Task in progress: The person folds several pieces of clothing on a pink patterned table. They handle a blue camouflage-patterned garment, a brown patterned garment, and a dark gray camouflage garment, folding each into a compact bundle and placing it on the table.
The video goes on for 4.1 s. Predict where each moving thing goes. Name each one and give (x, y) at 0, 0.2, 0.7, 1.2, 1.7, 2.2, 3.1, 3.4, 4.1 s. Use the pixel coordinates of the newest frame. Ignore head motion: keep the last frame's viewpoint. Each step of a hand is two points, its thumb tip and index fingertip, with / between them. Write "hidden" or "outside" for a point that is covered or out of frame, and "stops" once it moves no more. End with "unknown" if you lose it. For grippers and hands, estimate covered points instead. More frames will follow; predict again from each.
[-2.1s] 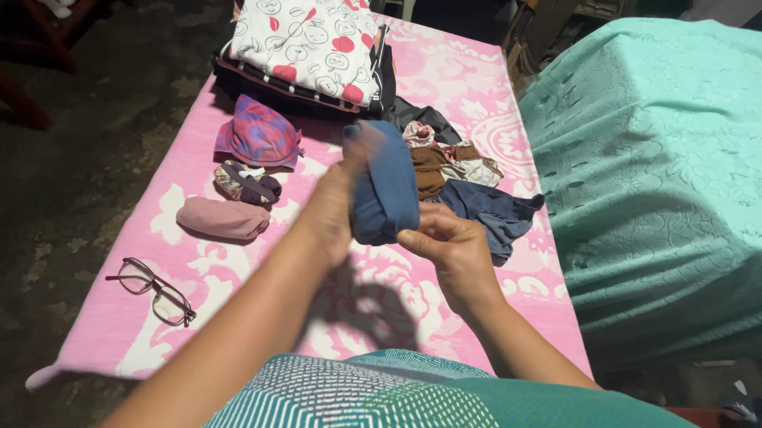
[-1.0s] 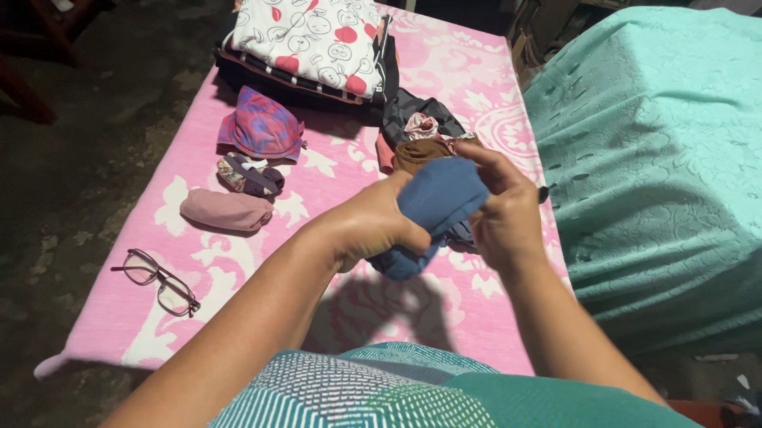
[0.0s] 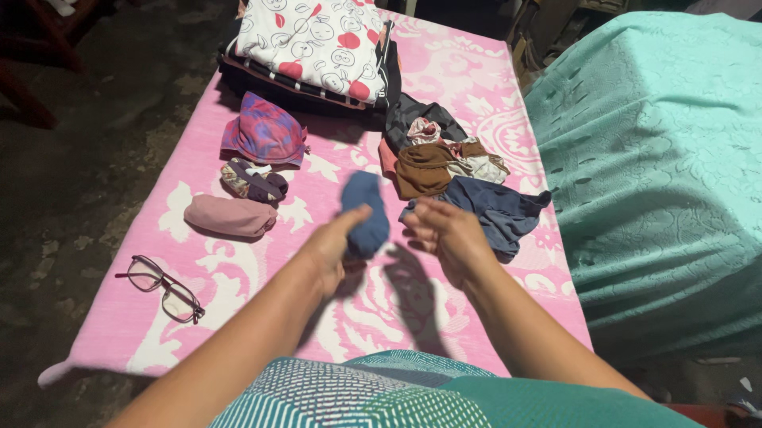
rolled plain blue garment: (364, 214) (339, 189) (340, 157) (332, 136) (337, 127) (342, 129) (362, 150) stops
pink and purple bra: (264, 132) (264, 132) (264, 132) (264, 132) (264, 132) (264, 132) (264, 132) (249, 125) (231, 123)
left hand: (367, 211)/(374, 220) (348, 194)/(350, 198) (360, 149)/(357, 158) (361, 126)/(349, 146) (348, 148)/(345, 161) (329, 140)/(329, 109) (312, 143)/(313, 117) (298, 134)/(288, 120) (284, 150)/(285, 132)
right hand: (423, 209)/(417, 202) (414, 238)/(406, 230) (419, 256)/(412, 253) (422, 258)/(413, 255) (423, 249)/(417, 247) (436, 246)/(432, 239) (420, 266)/(417, 261) (410, 269)/(408, 263) (393, 271)/(392, 266)

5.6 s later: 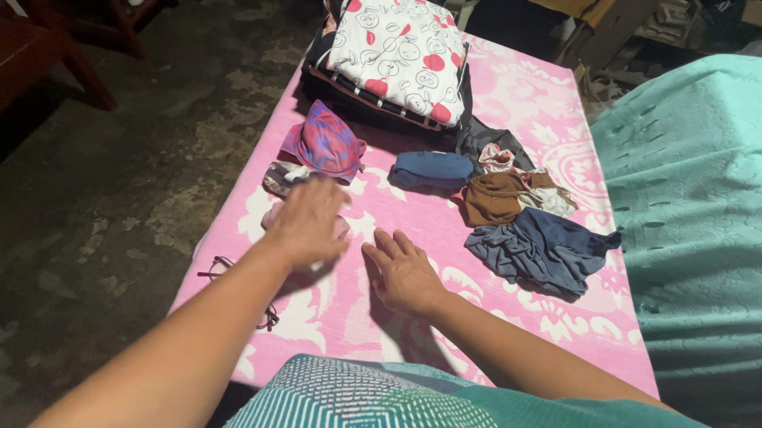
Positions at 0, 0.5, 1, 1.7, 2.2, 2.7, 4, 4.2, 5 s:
blue-gray camouflage boxer briefs: (542, 250) (542, 250) (542, 250) (535, 268) (510, 270) (500, 284) (478, 311) (478, 313) (484, 304)
rolled dusty pink garment: (304, 222) (271, 210) (276, 207) (327, 232) stops
left hand: (332, 236)/(338, 200) (274, 216)/(289, 200) (317, 208)/(314, 185) (501, 290)/(482, 269) (531, 284)/(530, 283) (460, 342)/(463, 340) (473, 303)/(475, 295) (469, 338)/(458, 333) (531, 278)/(547, 283)
right hand: (379, 285)/(368, 244) (377, 283)/(366, 244) (477, 270)/(477, 247) (521, 310)/(508, 295) (554, 267)/(561, 263) (529, 322)/(512, 322) (508, 271)/(498, 241) (507, 271)/(505, 265) (527, 254)/(511, 269)

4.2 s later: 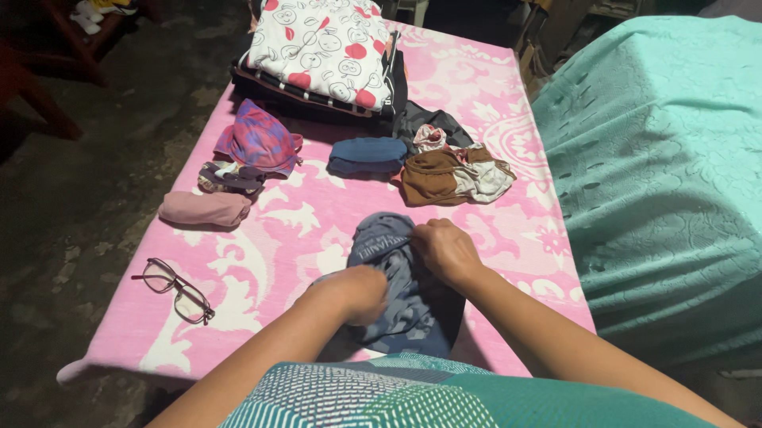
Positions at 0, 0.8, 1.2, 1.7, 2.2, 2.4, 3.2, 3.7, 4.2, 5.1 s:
blue-gray camouflage boxer briefs: (396, 283) (377, 266) (431, 193) (346, 249) (347, 248) (356, 242) (407, 143) (390, 275) (396, 230) (407, 203)
left hand: (378, 305)/(372, 303) (416, 235)/(430, 238) (340, 118)/(344, 124) (327, 290)/(304, 273) (286, 265)/(284, 260) (270, 231)/(264, 228) (222, 84)/(256, 61) (387, 187)/(403, 185) (289, 173)/(295, 144) (264, 188)/(271, 171)
right hand: (415, 238)/(415, 233) (384, 207)/(370, 222) (563, 157)/(537, 159) (440, 247)/(433, 230) (441, 252)/(447, 243) (457, 248)/(462, 238) (628, 116)/(611, 93) (387, 256)/(397, 236) (474, 198)/(473, 186) (556, 216)/(547, 206)

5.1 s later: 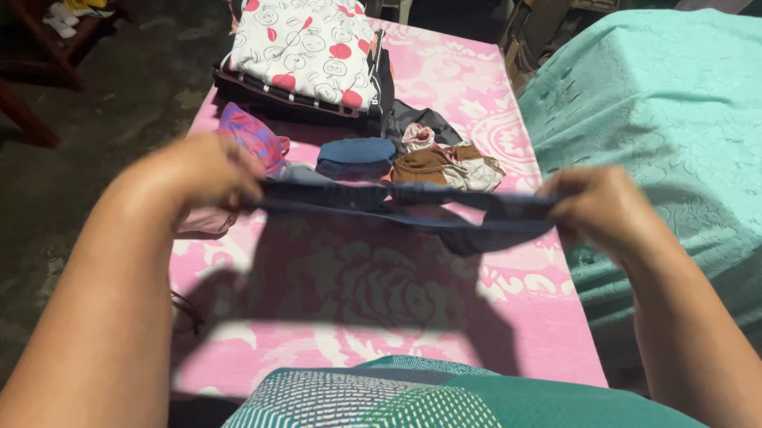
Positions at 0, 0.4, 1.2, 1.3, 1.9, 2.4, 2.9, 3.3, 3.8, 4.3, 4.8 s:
blue-gray camouflage boxer briefs: (399, 207) (390, 251) (478, 219) (496, 212) (404, 187) (380, 273) (380, 266) (375, 277) (377, 277) (375, 280) (371, 280)
left hand: (256, 196)/(263, 179) (254, 209)/(261, 186) (410, 272)/(413, 235) (365, 266)/(368, 236) (253, 197)/(247, 181) (276, 342)/(272, 294) (294, 268)/(286, 251) (271, 304)/(271, 288) (271, 306)/(262, 308) (307, 341)/(310, 316) (307, 334)/(320, 310)
right hand: (547, 216)/(538, 206) (515, 221)/(514, 221) (588, 112)/(585, 106) (649, 101)/(652, 90) (598, 228)/(594, 226) (500, 328)/(497, 326) (482, 291)/(477, 279) (485, 313)/(479, 300) (485, 320)/(490, 324) (456, 360)/(449, 322) (446, 346)/(438, 321)

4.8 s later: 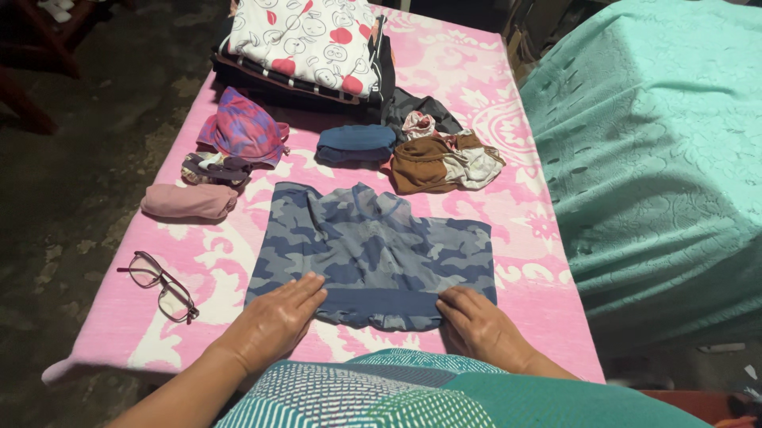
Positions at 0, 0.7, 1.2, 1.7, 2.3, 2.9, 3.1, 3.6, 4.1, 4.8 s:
blue-gray camouflage boxer briefs: (373, 260) (377, 244) (381, 240) (380, 256) (379, 260) (377, 261) (379, 255) (380, 256) (378, 257) (381, 251)
left hand: (309, 314)/(321, 290) (292, 277)/(296, 261) (292, 240)/(287, 235) (274, 259)/(264, 261) (380, 218)/(359, 220) (385, 208)/(382, 223) (365, 189)/(361, 201) (376, 194)/(373, 212) (377, 202)/(370, 211) (383, 250)/(383, 224)
right hand: (447, 326)/(439, 302) (464, 282)/(463, 273) (472, 264)/(476, 249) (478, 293)/(486, 283) (404, 215)/(409, 232) (400, 230)/(405, 236) (424, 218)/(422, 223) (418, 217)/(417, 227) (408, 222)/(414, 232) (394, 244)/(393, 219)

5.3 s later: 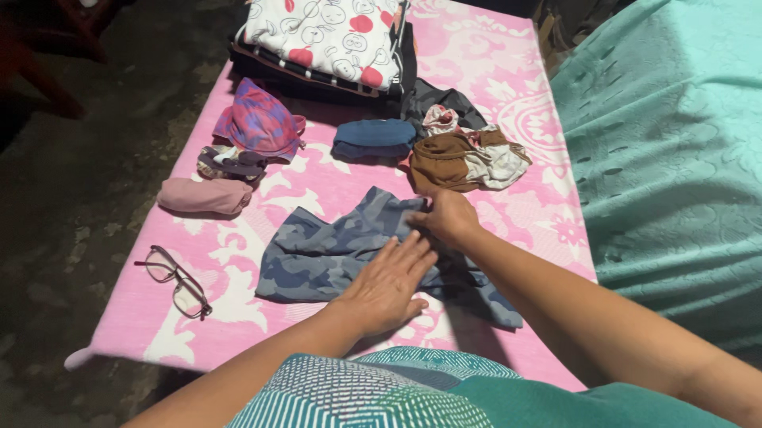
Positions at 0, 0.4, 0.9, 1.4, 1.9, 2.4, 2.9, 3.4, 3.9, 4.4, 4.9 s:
blue-gray camouflage boxer briefs: (381, 246) (399, 235) (404, 239) (404, 269) (398, 266) (397, 265) stops
left hand: (426, 306)/(432, 254) (332, 217)/(304, 194) (329, 255)/(288, 255) (294, 296)/(281, 289) (275, 200)/(266, 209) (277, 204)/(262, 191) (415, 318)/(424, 281) (355, 282)/(353, 265) (358, 272)/(351, 264) (340, 263)/(316, 256) (403, 341)/(418, 285)
right hand: (412, 217)/(423, 198) (454, 198)/(467, 171) (493, 283)/(532, 295) (519, 318)/(542, 312) (527, 278)/(538, 287) (534, 270)/(544, 275) (506, 289)/(524, 252) (501, 312)/(499, 290) (432, 304)/(435, 285) (510, 292)/(522, 289) (509, 294)/(532, 316)

